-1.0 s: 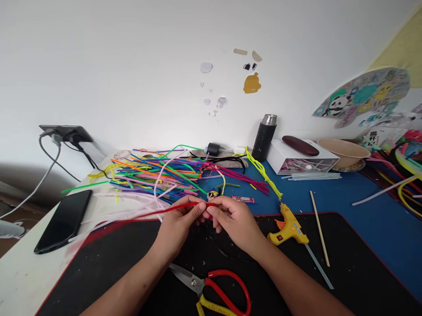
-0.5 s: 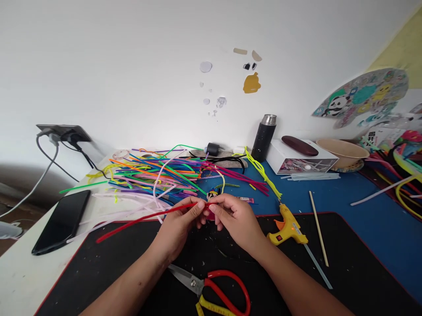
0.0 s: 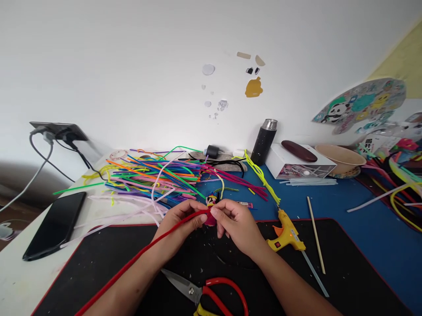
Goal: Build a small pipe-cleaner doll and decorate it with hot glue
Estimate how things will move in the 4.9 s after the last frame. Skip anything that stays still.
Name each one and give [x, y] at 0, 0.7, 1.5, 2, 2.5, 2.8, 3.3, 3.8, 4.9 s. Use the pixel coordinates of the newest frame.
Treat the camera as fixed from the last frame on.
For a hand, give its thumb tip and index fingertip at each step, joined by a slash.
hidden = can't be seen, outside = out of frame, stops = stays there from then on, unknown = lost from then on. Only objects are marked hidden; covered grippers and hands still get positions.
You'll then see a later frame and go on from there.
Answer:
long red pipe cleaner: [142, 252] [149, 242] [136, 246] [108, 238] [93, 255] [106, 256] [112, 257] [113, 257] [103, 238]
pink and yellow pipe-cleaner doll: [210, 211] [210, 211] [210, 207] [208, 205] [199, 214] [196, 218] [196, 219] [196, 218] [204, 209]
left hand: [209, 216]/[207, 211] [203, 207]/[199, 211] [208, 214]/[205, 217] [193, 198]/[189, 201] [181, 188]/[177, 190] [181, 190]/[180, 191] [182, 191]/[183, 193] [184, 191]/[183, 193] [179, 187]/[176, 191]
right hand: [210, 208]/[211, 216] [217, 214]/[219, 223] [212, 212]/[213, 216] [208, 211]/[212, 208] [198, 222]/[204, 218] [196, 226]/[202, 221] [196, 227]/[201, 222] [195, 226]/[202, 221] [205, 212]/[211, 211]

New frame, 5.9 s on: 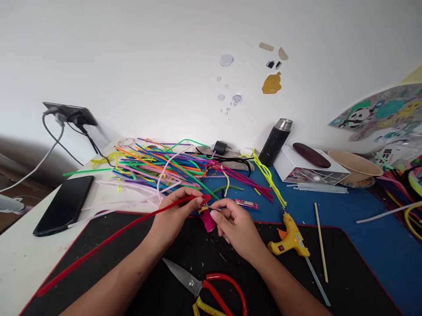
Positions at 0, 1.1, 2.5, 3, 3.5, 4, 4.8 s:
long red pipe cleaner: [125, 228] [132, 237] [139, 244] [131, 240] [147, 214] [150, 211] [146, 200]
left hand: [205, 197]/[201, 197] [214, 209]/[209, 209] [214, 208]/[212, 207] [215, 210]/[211, 210] [215, 206]/[210, 209] [213, 206]/[210, 219] [217, 208]/[210, 223]
right hand: [211, 210]/[212, 211] [216, 205]/[217, 212] [217, 203]/[216, 211] [216, 204]/[216, 216] [210, 213]/[211, 209] stops

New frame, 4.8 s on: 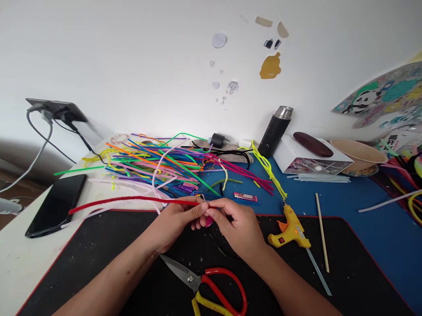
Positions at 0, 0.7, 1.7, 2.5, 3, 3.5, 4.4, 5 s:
long red pipe cleaner: [137, 197] [137, 190] [119, 201] [111, 209] [121, 229] [106, 234] [110, 239] [93, 238]
pink and yellow pipe-cleaner doll: [206, 214] [206, 214] [206, 214] [206, 214] [202, 210] [204, 207] [207, 196] [190, 219]
left hand: [213, 204]/[207, 218] [212, 207]/[207, 218] [209, 201]/[204, 214] [200, 189]/[196, 200] [207, 208]/[200, 217] [209, 206]/[204, 214] [200, 196]/[199, 206] [186, 180]/[190, 185]
right hand: [210, 209]/[204, 209] [210, 207]/[205, 212] [212, 205]/[208, 210] [212, 205]/[209, 211] [207, 215]/[205, 214] [209, 211]/[208, 210] [207, 203]/[206, 206] [193, 228]/[196, 226]

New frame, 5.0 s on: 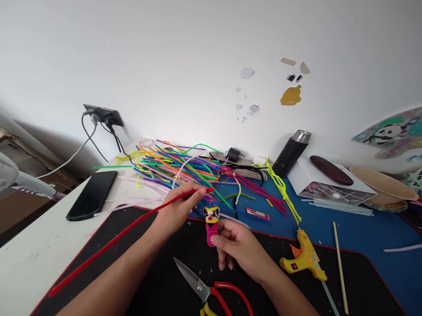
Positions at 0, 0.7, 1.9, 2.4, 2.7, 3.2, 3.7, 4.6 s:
long red pipe cleaner: [129, 228] [135, 223] [139, 227] [140, 228] [140, 229] [141, 228] [139, 226] [137, 227]
left hand: [207, 189]/[209, 194] [210, 191]/[213, 197] [207, 191]/[217, 191] [207, 191]/[217, 191] [207, 191]/[217, 191] [200, 184]/[210, 184] [199, 184]/[210, 185] [201, 186]/[212, 188]
right hand: [208, 235]/[208, 235] [208, 237]/[208, 236] [210, 232]/[209, 233] [209, 232]/[209, 233] [209, 233]/[209, 233] [211, 233]/[210, 234] [214, 231]/[214, 237] [219, 222]/[219, 230]

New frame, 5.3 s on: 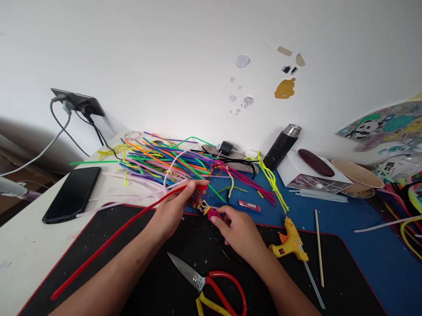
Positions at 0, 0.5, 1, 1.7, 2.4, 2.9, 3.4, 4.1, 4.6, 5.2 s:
long red pipe cleaner: [125, 226] [139, 231] [164, 239] [164, 238] [167, 245] [169, 244] [172, 243] [175, 249] [136, 218] [136, 196]
pink and yellow pipe-cleaner doll: [209, 212] [217, 215] stops
left hand: [195, 181]/[206, 184] [208, 192]/[218, 193] [216, 206]/[224, 199] [218, 205]/[213, 213] [216, 208]/[213, 215] [216, 209]/[212, 217] [222, 211]/[218, 210] [218, 211]/[214, 213] [222, 212]/[213, 215] [222, 212]/[214, 216]
right hand: [213, 217]/[213, 214] [221, 208]/[219, 210] [225, 208]/[224, 214] [225, 207]/[225, 213] [225, 207]/[225, 213] [226, 206]/[226, 212] [228, 204]/[226, 211] [223, 209]/[222, 215] [219, 215]/[217, 213] [220, 214]/[217, 215]

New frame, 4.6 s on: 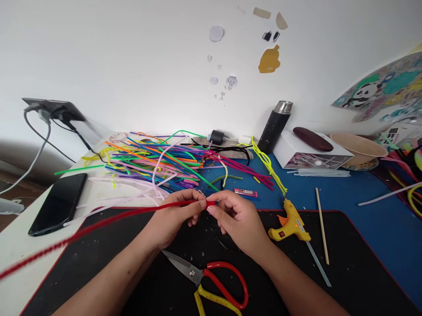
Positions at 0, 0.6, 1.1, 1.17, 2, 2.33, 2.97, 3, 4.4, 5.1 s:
long red pipe cleaner: [112, 219] [111, 196] [109, 207] [117, 192] [108, 199] [127, 183] [128, 182] [128, 182] [134, 180] [117, 178]
left hand: [211, 202]/[204, 206] [210, 202]/[204, 207] [212, 202]/[204, 206] [212, 202]/[205, 206] [210, 203]/[203, 209] [210, 206]/[203, 212] [207, 214]/[200, 218] [207, 215]/[200, 218] [207, 213]/[198, 218] [210, 210]/[204, 205]
right hand: [208, 205]/[207, 203] [210, 204]/[207, 206] [211, 205]/[208, 206] [210, 205]/[208, 207] [211, 205]/[209, 206] [210, 207]/[210, 210] [207, 214]/[209, 218] [207, 215]/[209, 218] [206, 217]/[208, 221] [212, 205]/[214, 209]

